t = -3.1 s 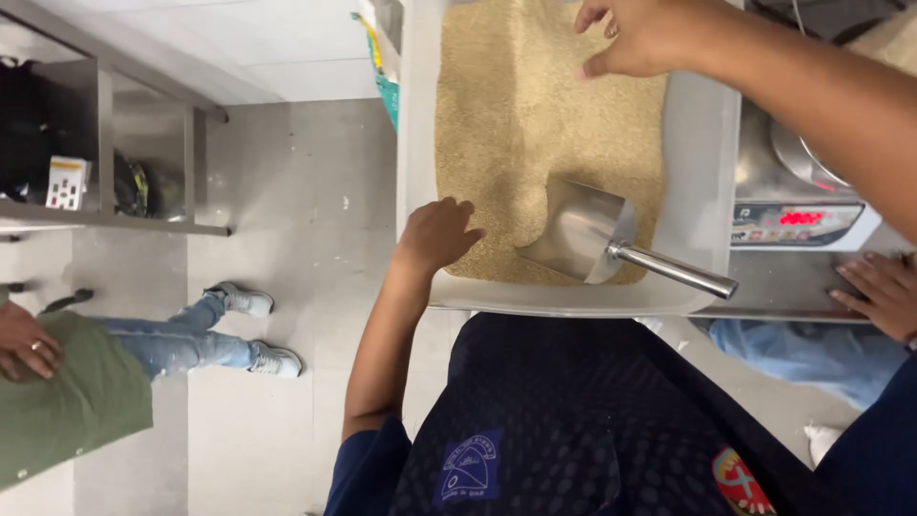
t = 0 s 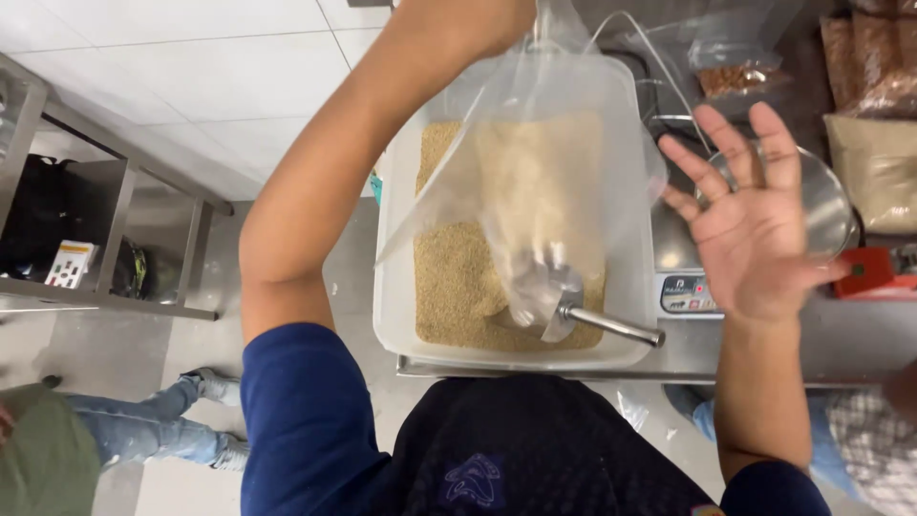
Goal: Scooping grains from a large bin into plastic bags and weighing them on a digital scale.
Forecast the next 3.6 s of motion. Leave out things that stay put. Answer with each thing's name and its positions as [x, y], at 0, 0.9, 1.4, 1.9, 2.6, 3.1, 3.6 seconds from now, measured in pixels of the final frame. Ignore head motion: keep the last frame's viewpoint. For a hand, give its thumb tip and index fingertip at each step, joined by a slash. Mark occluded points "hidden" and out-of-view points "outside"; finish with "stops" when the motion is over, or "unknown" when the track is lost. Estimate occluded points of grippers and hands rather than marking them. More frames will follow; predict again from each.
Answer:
clear plastic bag: [523, 179] [727, 332] [655, 433] [675, 430] [637, 416] [642, 439] [664, 444]
left hand: [517, 5]/[506, 21] [861, 215]/[877, 218] [660, 432]/[657, 423] [662, 421]/[655, 406] [601, 361]/[605, 370] [582, 413]/[574, 435] [618, 395]/[625, 403]
right hand: [791, 268]/[768, 112] [671, 326]/[708, 339] [672, 418]/[689, 442] [664, 423]/[665, 426] [674, 435]/[674, 448] [757, 440]/[746, 450] [743, 472]/[730, 473]

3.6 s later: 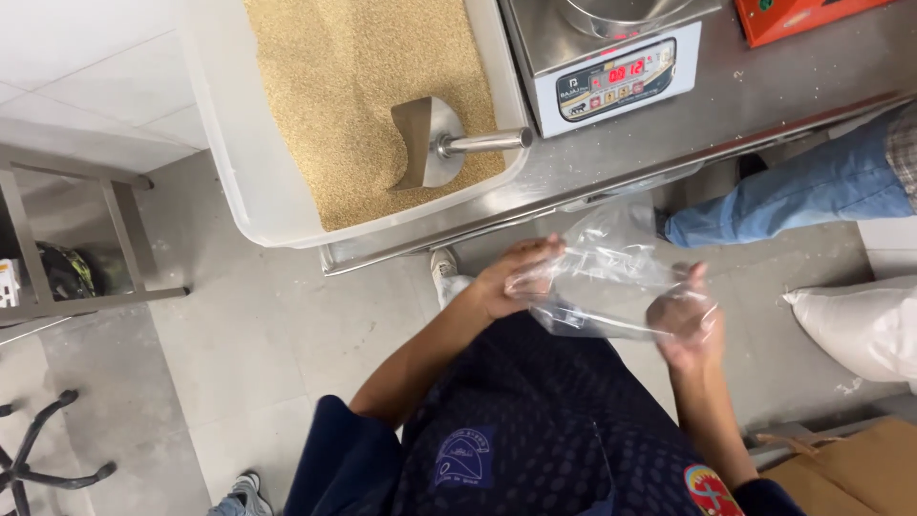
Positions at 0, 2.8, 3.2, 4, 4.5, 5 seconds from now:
metal scoop: [428, 143] [498, 120] [488, 136] [430, 142] [440, 147] [490, 93]
clear plastic bag: [609, 280] [334, 52] [339, 26] [298, 15] [329, 12] [364, 28]
left hand: [550, 250]/[561, 255] outside outside outside outside [307, 42]/outside
right hand: [691, 276]/[679, 282] [525, 130]/[576, 139] [523, 156]/[547, 179] [461, 153]/[462, 170] [492, 170]/[492, 184] [525, 143]/[521, 157]

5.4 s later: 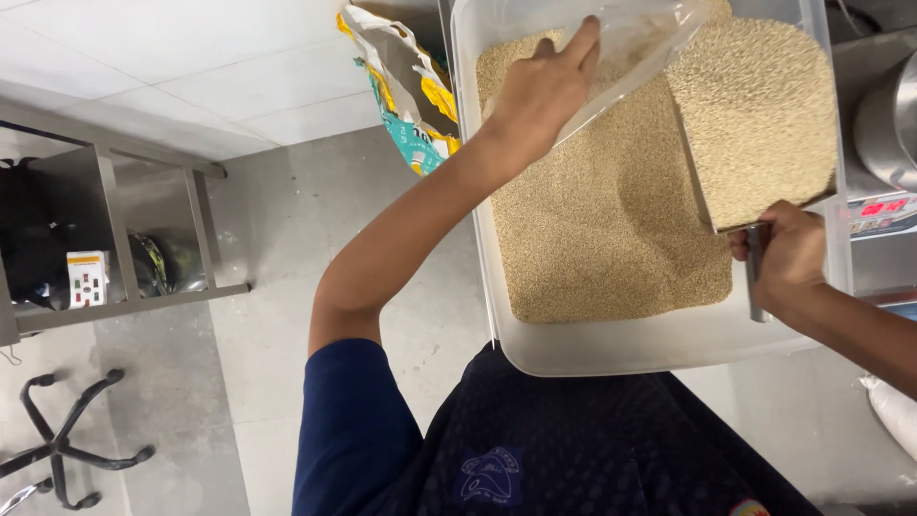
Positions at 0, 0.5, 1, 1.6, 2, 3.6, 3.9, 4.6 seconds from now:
metal scoop: [755, 136] [801, 151] [713, 174] [729, 136] [785, 155] [618, 260] [604, 251] [619, 226]
clear plastic bag: [630, 64] [634, 89] [597, 110] [604, 117] [613, 117] hidden [609, 140] [591, 101]
left hand: [524, 94]/[587, 36] [556, 97]/[607, 49] [578, 109]/[634, 68] [592, 125]/[627, 89] [587, 121]/[611, 85] unknown
right hand: [767, 208]/[756, 221] [817, 236]/[798, 246] [755, 233]/[743, 251] [762, 139]/[798, 204] [841, 169]/[858, 239] [658, 278]/[652, 280] [641, 266]/[635, 268] [674, 255]/[665, 256]

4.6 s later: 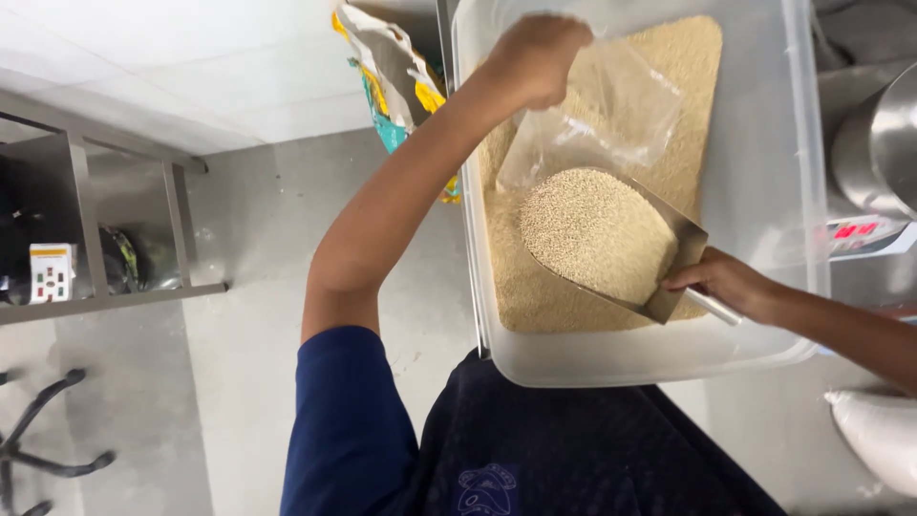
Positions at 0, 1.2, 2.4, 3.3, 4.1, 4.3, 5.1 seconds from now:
metal scoop: [616, 247] [689, 132] [562, 187] [651, 175] [684, 149] [651, 162] [595, 104]
clear plastic bag: [595, 122] [560, 147] [636, 63] [624, 83] [566, 115] [545, 114] [544, 111]
left hand: [551, 73]/[579, 40] [540, 147]/[569, 60] [565, 69]/outside [552, 80]/[563, 2] [519, 114]/[528, 93] [530, 122]/[539, 85] [547, 120]/[551, 44]
right hand: [670, 279]/[660, 279] [736, 151]/[830, 185] [550, 179]/[549, 199] [653, 216]/[645, 222] [695, 219]/[686, 228] [679, 221]/[668, 234] [602, 118]/[642, 134]

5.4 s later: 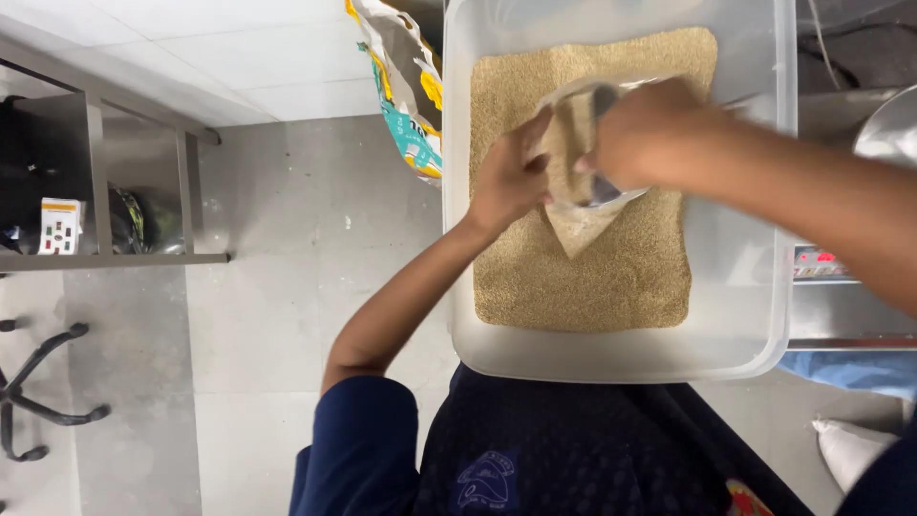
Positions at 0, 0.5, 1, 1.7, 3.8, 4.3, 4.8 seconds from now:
metal scoop: [590, 143] [613, 158] [770, 211] [670, 252] hidden hidden [666, 279]
clear plastic bag: [585, 179] [557, 175] [563, 138] [587, 151] [583, 165] [588, 158] [602, 158]
left hand: [536, 168]/[545, 103] [510, 164]/[525, 139] [591, 190]/[578, 185] [549, 111]/[506, 72] [559, 88]/[560, 106] [589, 84]/[580, 96] [582, 85]/[580, 88]
right hand: [592, 176]/[632, 160] [629, 178]/[719, 180] [811, 248]/[816, 243] [681, 253]/[742, 271] unknown

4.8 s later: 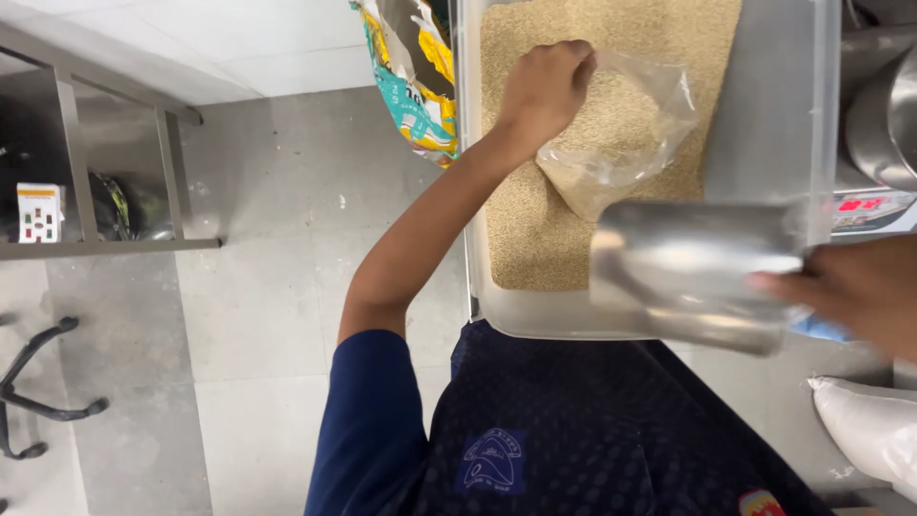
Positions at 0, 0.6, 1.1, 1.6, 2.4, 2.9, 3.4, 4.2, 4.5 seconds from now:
metal scoop: [702, 272] [659, 222] stops
clear plastic bag: [616, 136] [607, 104] [616, 80] [617, 80] [680, 19] [889, 23] outside outside outside
left hand: [593, 56]/[590, 60] [568, 81]/[554, 45] [546, 85]/[533, 89] [538, 93]/[527, 125] outside unknown
right hand: [795, 288]/[855, 327] [627, 72]/[673, 12] [664, 38]/[663, 26] [676, 2]/[716, 12] outside unknown

